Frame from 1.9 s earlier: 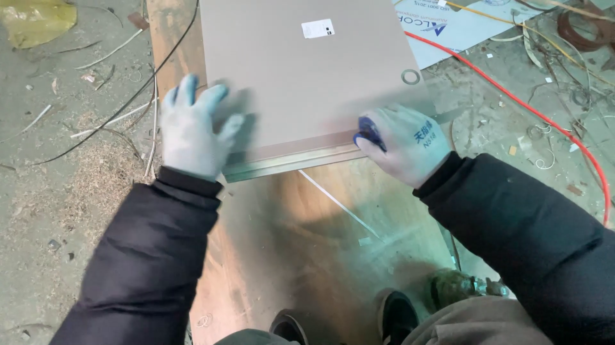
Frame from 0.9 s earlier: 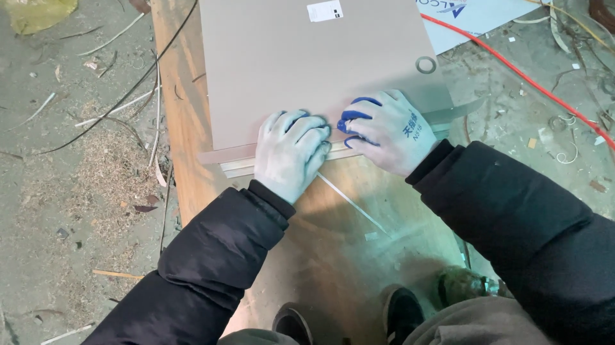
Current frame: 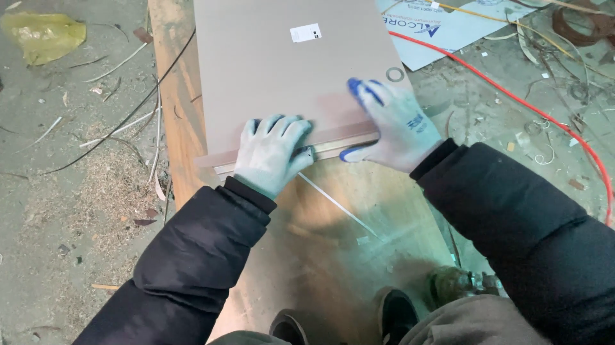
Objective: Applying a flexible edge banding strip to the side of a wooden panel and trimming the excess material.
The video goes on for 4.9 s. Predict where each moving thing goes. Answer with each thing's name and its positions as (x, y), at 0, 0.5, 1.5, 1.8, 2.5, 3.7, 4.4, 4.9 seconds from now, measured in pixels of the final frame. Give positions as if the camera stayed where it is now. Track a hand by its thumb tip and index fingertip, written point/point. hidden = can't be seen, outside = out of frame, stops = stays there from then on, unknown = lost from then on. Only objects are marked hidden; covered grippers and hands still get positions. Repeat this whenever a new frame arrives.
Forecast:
left hand: (313, 153)/(306, 128) (330, 116)/(329, 102) (328, 113)/(326, 116) (327, 113)/(325, 116) (329, 112)/(327, 114) (331, 108)/(332, 109) stops
right hand: (344, 151)/(349, 91) (365, 155)/(380, 147) (353, 145)/(362, 151) (365, 141)/(373, 147) (383, 137)/(394, 141) (376, 134)/(386, 138) (376, 133)/(385, 140) (397, 126)/(403, 131)

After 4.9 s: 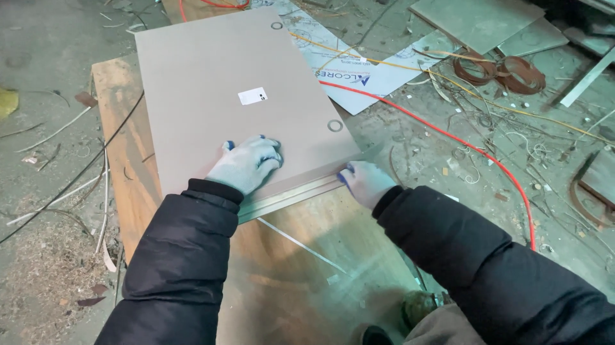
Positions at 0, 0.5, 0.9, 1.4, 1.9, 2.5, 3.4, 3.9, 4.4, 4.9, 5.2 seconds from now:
grey panel with edge banding and white label: (238, 93) (238, 93) (238, 93) (238, 93) (239, 99) (243, 100) (218, 79) (235, 90) (248, 100) stops
left hand: (278, 161)/(280, 162) (279, 162)/(281, 163) (222, 204)/(214, 192) (218, 209)/(203, 202) (177, 172)/(171, 186) (184, 160)/(162, 180) (184, 103)/(163, 104) (179, 76)/(174, 75) (189, 73)/(181, 82) (185, 70)/(176, 73) (174, 49)/(167, 59)
right hand: (342, 170)/(348, 174) (356, 163)/(357, 166) (316, 177)/(314, 159) (302, 178)/(304, 167) (331, 126)/(347, 131) (326, 126)/(350, 123) (297, 151)/(304, 155) (181, 151)/(232, 140) (239, 219)/(279, 255) (236, 201)/(298, 253) (226, 226)/(275, 288)

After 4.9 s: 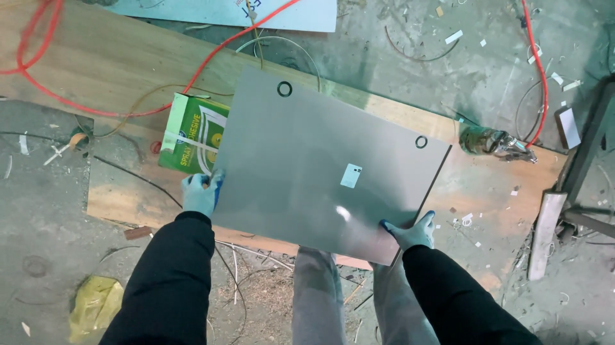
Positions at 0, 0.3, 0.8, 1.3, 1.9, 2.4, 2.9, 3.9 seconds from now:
grey panel with edge banding and white label: (324, 168) (326, 170) (326, 178) (331, 184) (472, 269) outside outside outside
left hand: (220, 175)/(209, 179) (216, 183)/(209, 187) (210, 207)/(214, 214) (214, 222)/(219, 237) outside outside (390, 239)/(378, 213) (382, 242)/(377, 210)
right hand: (384, 222)/(433, 211) (384, 230)/(429, 227) (380, 248)/(349, 247) (321, 237)/(341, 207) (465, 291)/(456, 291) outside outside outside

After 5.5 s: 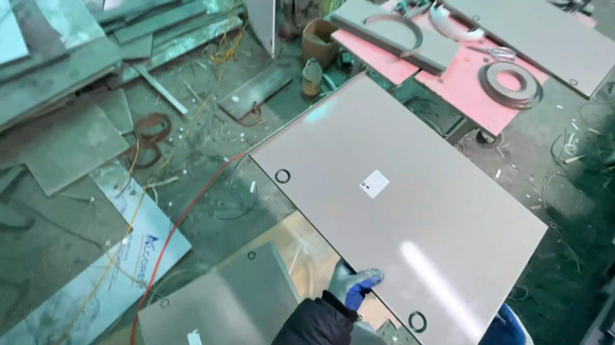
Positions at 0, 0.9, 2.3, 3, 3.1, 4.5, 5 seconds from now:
grey panel with edge banding and white label: (394, 211) (513, 197) (613, 161) (586, 168) (589, 165) outside outside
left hand: (379, 276)/(370, 265) (477, 238)/(459, 228) (525, 108)/(523, 108) (498, 129)/(505, 119) (498, 129)/(504, 117) (591, 128)/(564, 126) (566, 118)/(548, 117)
right hand: (496, 306)/(480, 292) (589, 289)/(552, 294) outside outside outside outside outside

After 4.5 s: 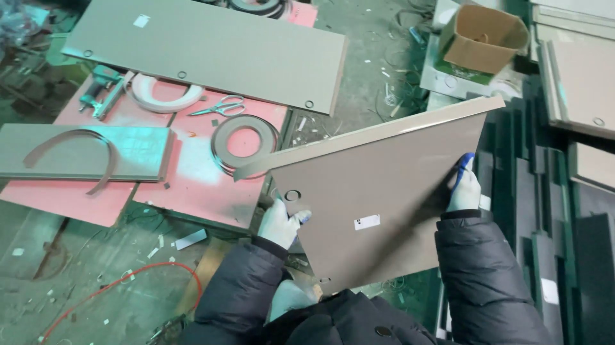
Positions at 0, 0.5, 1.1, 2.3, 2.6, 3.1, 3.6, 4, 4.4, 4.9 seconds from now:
grey panel with edge banding and white label: (375, 196) (329, 159) (284, 98) (240, 65) (241, 64) (241, 60) stops
roll of grey edge banding: (244, 144) (244, 144) (244, 144) (244, 144) (244, 144) (244, 144) (244, 144) (257, 148) (259, 146) (245, 142)
short curved grey edge banding strip: (91, 133) (91, 133) (91, 133) (91, 133) (91, 133) (91, 133) (91, 133) (91, 133) (91, 133) (105, 137)
left hand: (306, 209)/(287, 211) (289, 194)/(281, 191) (288, 144)/(280, 142) (225, 84)/(235, 91) (238, 91)/(245, 104) (251, 84)/(254, 97) (243, 174)/(237, 193) (254, 177)/(249, 190) (219, 186)/(211, 197) (132, 191)/(133, 189)
right hand: (454, 174)/(464, 167) (355, 65)/(366, 87) (206, 22)/(236, 30) (187, 20)/(192, 6) (201, 13)/outside (220, 42)/(221, 27) (259, 115)/(252, 109) (262, 134)/(255, 123) (258, 134)/(247, 119) (238, 158)/(230, 142)

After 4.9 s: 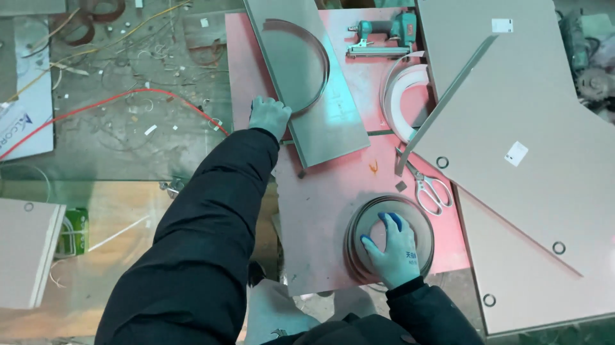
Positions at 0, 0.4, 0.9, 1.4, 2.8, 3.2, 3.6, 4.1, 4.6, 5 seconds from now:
short curved grey edge banding strip: (325, 62) (314, 68) (228, 201) (171, 256) (130, 225) (131, 217) (137, 213) (137, 219) (139, 221) (141, 223)
glue spray gun with canister: (173, 187) (173, 187) (173, 187) (173, 187) (173, 187) (187, 199) (186, 196) (186, 209) (182, 226) (182, 224)
left hand: (279, 117)/(283, 114) (290, 104)/(282, 107) (190, 291)/(191, 271) (169, 325)/(170, 323) (142, 249)/(150, 248) (144, 242)/(149, 240) (147, 240)/(153, 239) (148, 245)/(153, 245) (149, 249)/(156, 248) (152, 249)/(159, 248)
right hand: (364, 237)/(381, 213) (300, 243)/(316, 224) (227, 205)/(230, 210) (176, 211)/(177, 219) (157, 210)/(156, 209) (202, 209)/(199, 196) (198, 207)/(193, 195) (196, 210)/(189, 200) (187, 226)/(180, 217) (185, 227)/(177, 220)

